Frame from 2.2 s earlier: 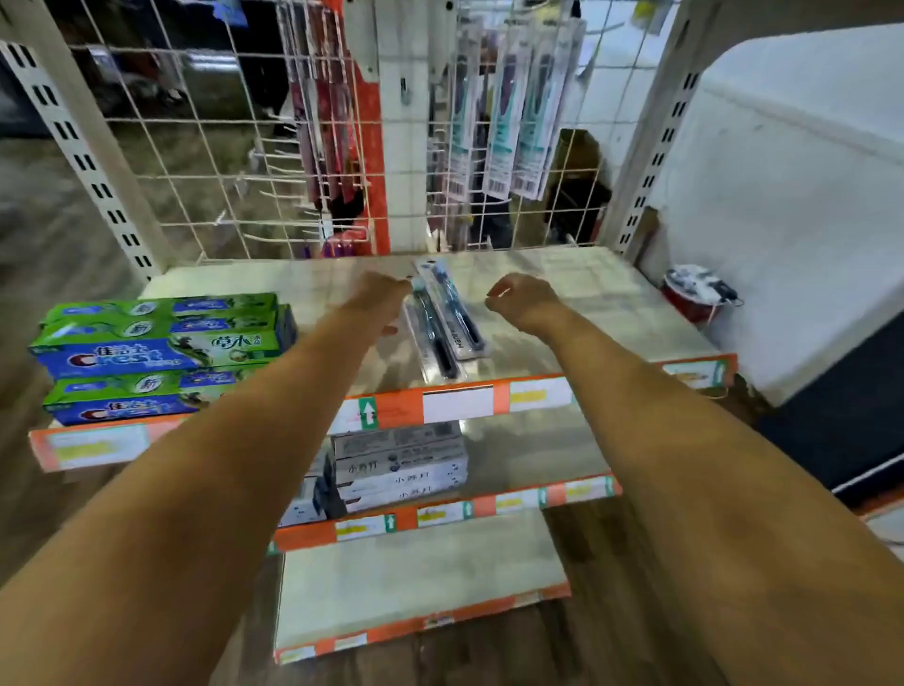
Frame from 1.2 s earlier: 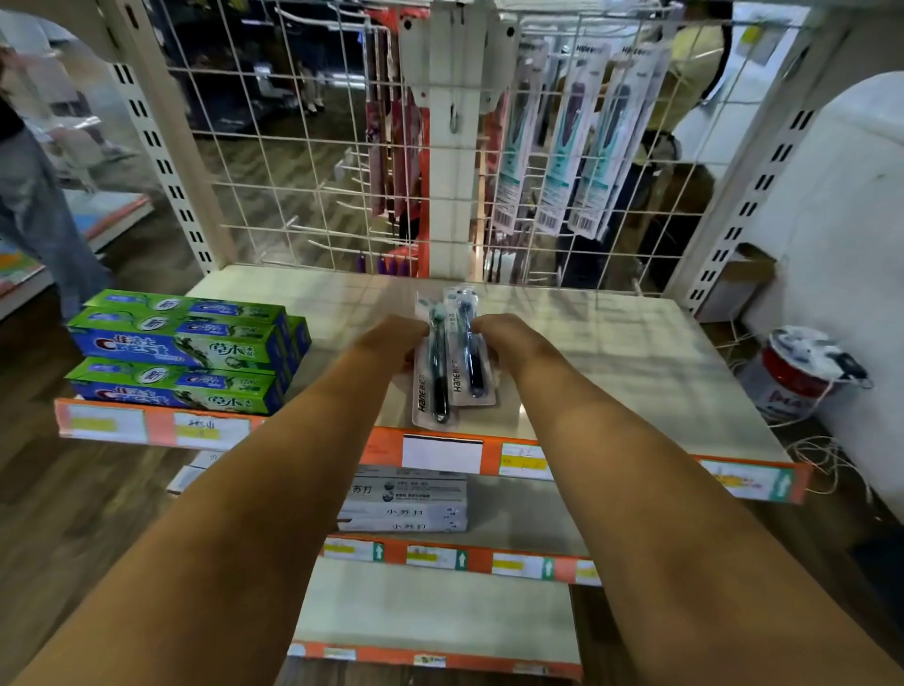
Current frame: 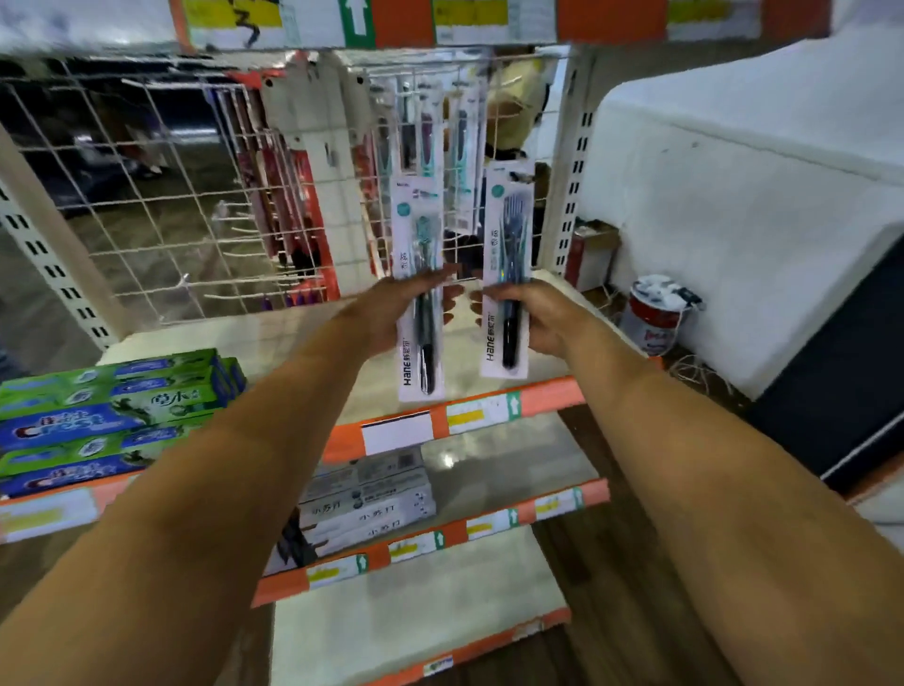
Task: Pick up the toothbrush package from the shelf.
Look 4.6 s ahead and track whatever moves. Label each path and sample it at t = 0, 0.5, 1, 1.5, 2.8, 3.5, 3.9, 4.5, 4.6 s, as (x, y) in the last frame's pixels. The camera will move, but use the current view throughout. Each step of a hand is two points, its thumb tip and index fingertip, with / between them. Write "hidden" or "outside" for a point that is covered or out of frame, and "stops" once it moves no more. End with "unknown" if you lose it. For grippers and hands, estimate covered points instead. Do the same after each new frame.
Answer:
green toothbrush package: (420, 290) (595, 323) outside outside outside outside outside (819, 177) (810, 168)
blue toothbrush package: (507, 272) (737, 358) outside outside outside outside outside (885, 168) (864, 162)
left hand: (453, 274)/(455, 277) (646, 323)/(656, 332) outside outside outside outside outside (840, 171)/(835, 172) (826, 166)/(823, 166)
right hand: (484, 298)/(476, 290) (691, 362)/(684, 359) outside outside outside outside outside (856, 184)/(859, 181) (838, 180)/(839, 177)

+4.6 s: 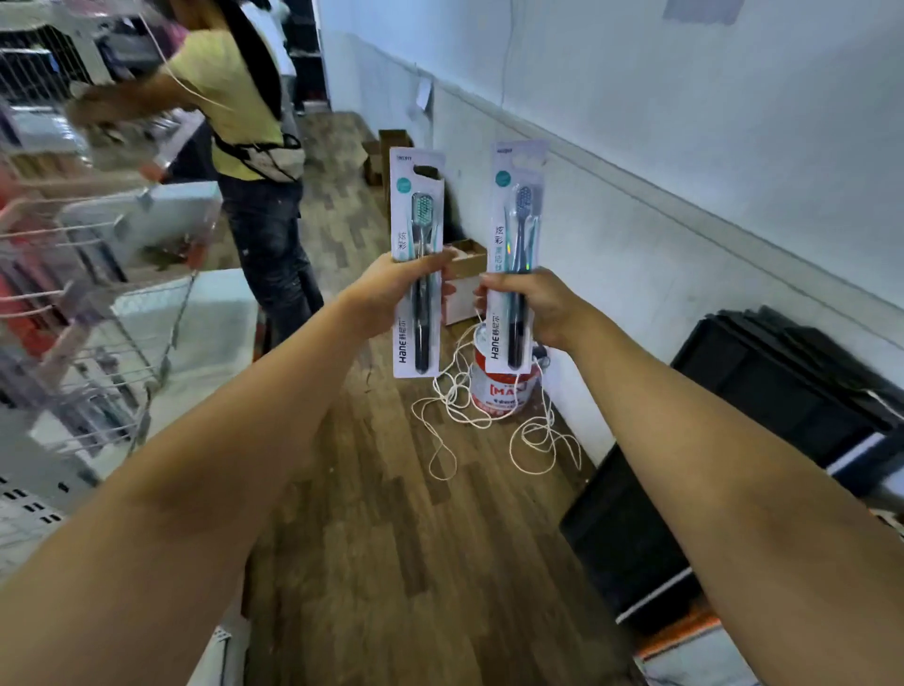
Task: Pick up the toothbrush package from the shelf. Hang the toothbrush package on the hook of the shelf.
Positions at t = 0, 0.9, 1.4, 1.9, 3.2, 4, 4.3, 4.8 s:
green toothbrush package: (418, 265) (267, 248) (148, 249) (80, 223) outside outside outside outside
blue toothbrush package: (514, 259) (331, 224) (207, 217) (131, 196) outside outside outside outside
left hand: (450, 261)/(447, 262) (289, 241)/(290, 242) (174, 238)/(176, 238) (103, 211)/(101, 206) outside outside outside outside
right hand: (479, 286)/(476, 282) (311, 253)/(306, 247) (195, 247)/(189, 239) (127, 221)/(110, 213) outside outside outside outside

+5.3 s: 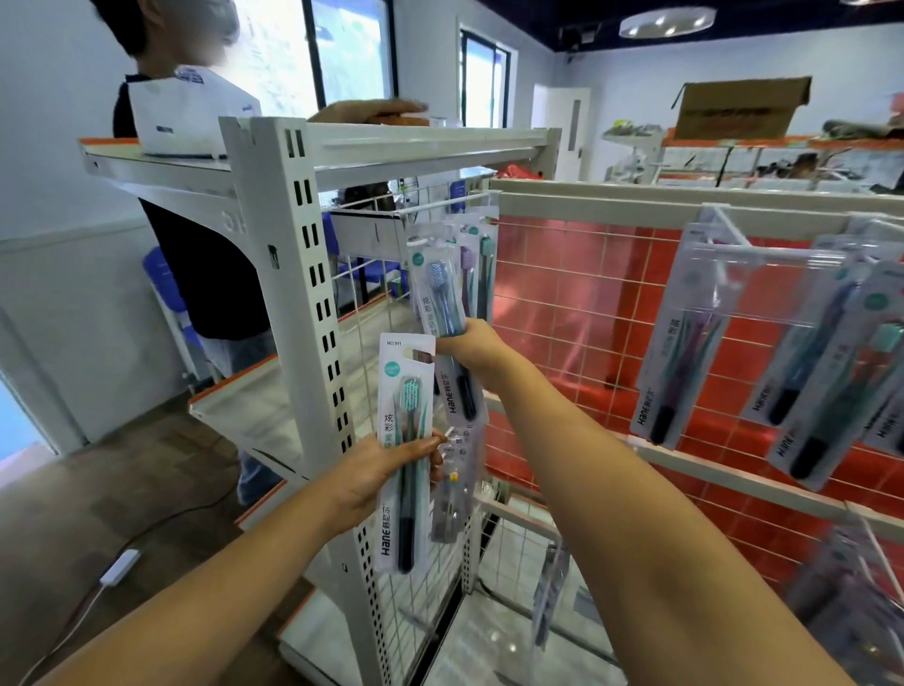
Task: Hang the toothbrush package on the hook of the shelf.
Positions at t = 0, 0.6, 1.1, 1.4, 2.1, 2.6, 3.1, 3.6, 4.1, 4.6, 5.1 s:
green toothbrush package: (405, 454) (395, 457) (395, 457) (396, 459) (377, 462) (426, 474) (430, 488) (418, 460) (500, 464) (553, 509) (697, 530)
blue toothbrush package: (448, 332) (433, 324) (420, 312) (427, 311) (428, 326) (465, 323) (469, 351) (526, 430) (654, 534) outside outside
bunch of blue toothbrush packages: hidden hidden (452, 300) (450, 290) (446, 308) (481, 309) (482, 344) (545, 420) (679, 521) outside outside
left hand: (446, 444)/(443, 436) (431, 451)/(431, 446) (431, 449)/(428, 442) (431, 451)/(431, 448) (408, 455)/(416, 453) (456, 468)/(459, 460) (461, 480)/(466, 477) (443, 446)/(457, 446) (514, 453)/(541, 448) (574, 507)/(596, 500) (725, 532)/(738, 524)
right hand: (422, 353)/(425, 340) (407, 337)/(451, 307) (416, 340)/(436, 308) (412, 331)/(440, 304) (406, 342)/(430, 312) (456, 345)/(464, 295) (455, 371)/(468, 348) (500, 434)/(523, 418) (611, 524)/(655, 494) outside outside

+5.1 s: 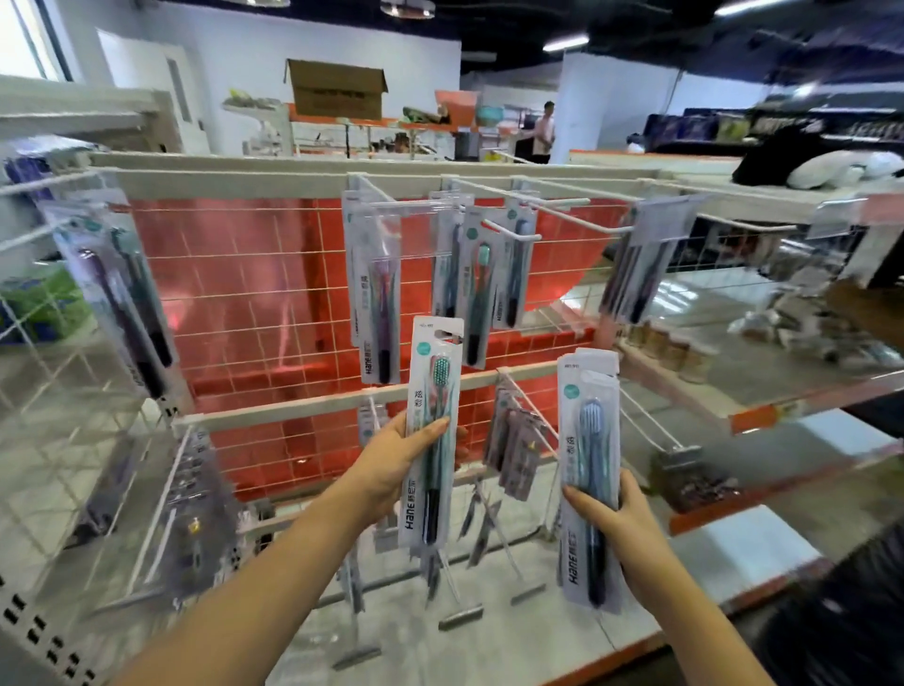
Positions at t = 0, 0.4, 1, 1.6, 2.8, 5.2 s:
green toothbrush package: (432, 431) (482, 316) (471, 302) (476, 296) (477, 289) hidden
blue toothbrush package: (590, 484) (637, 439) (634, 423) (610, 421) (615, 407) hidden
bunch of blue toothbrush packages: (605, 471) (648, 428) (644, 411) (620, 409) hidden hidden
left hand: (448, 422)/(452, 412) (497, 310)/(497, 304) (486, 297)/(488, 297) (490, 299)/(493, 295) (501, 288)/(478, 266) unknown
right hand: (560, 492)/(580, 455) (613, 455)/(620, 419) (613, 436)/(622, 408) (589, 433)/(600, 403) (591, 405)/(588, 396) unknown

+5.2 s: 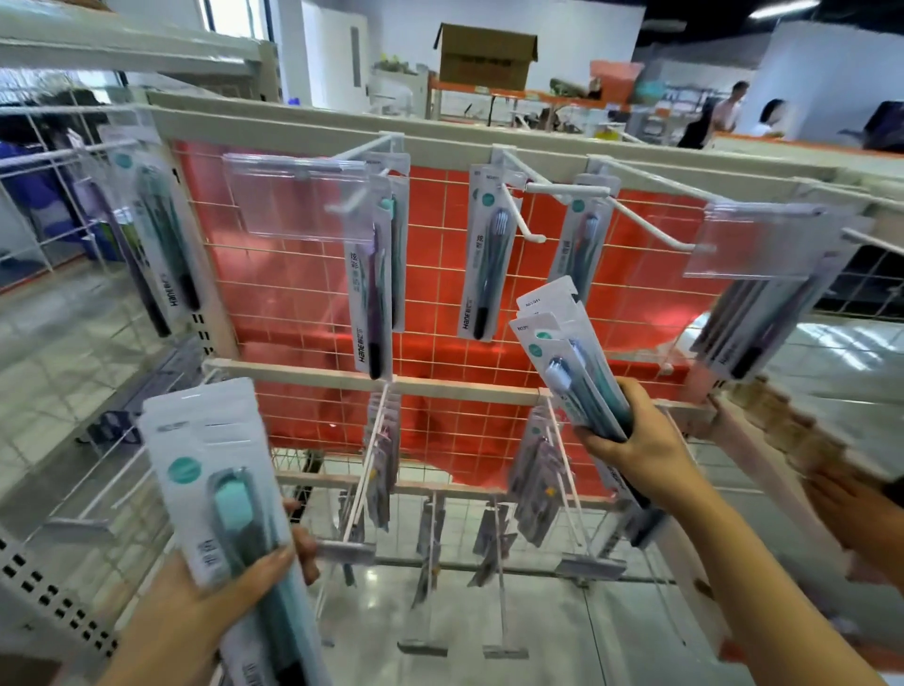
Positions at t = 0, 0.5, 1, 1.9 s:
green toothbrush package: hidden hidden (337, 495) (373, 513)
blue toothbrush package: hidden hidden (616, 376) (626, 427)
bunch of blue toothbrush packages: hidden hidden (593, 369) (599, 418)

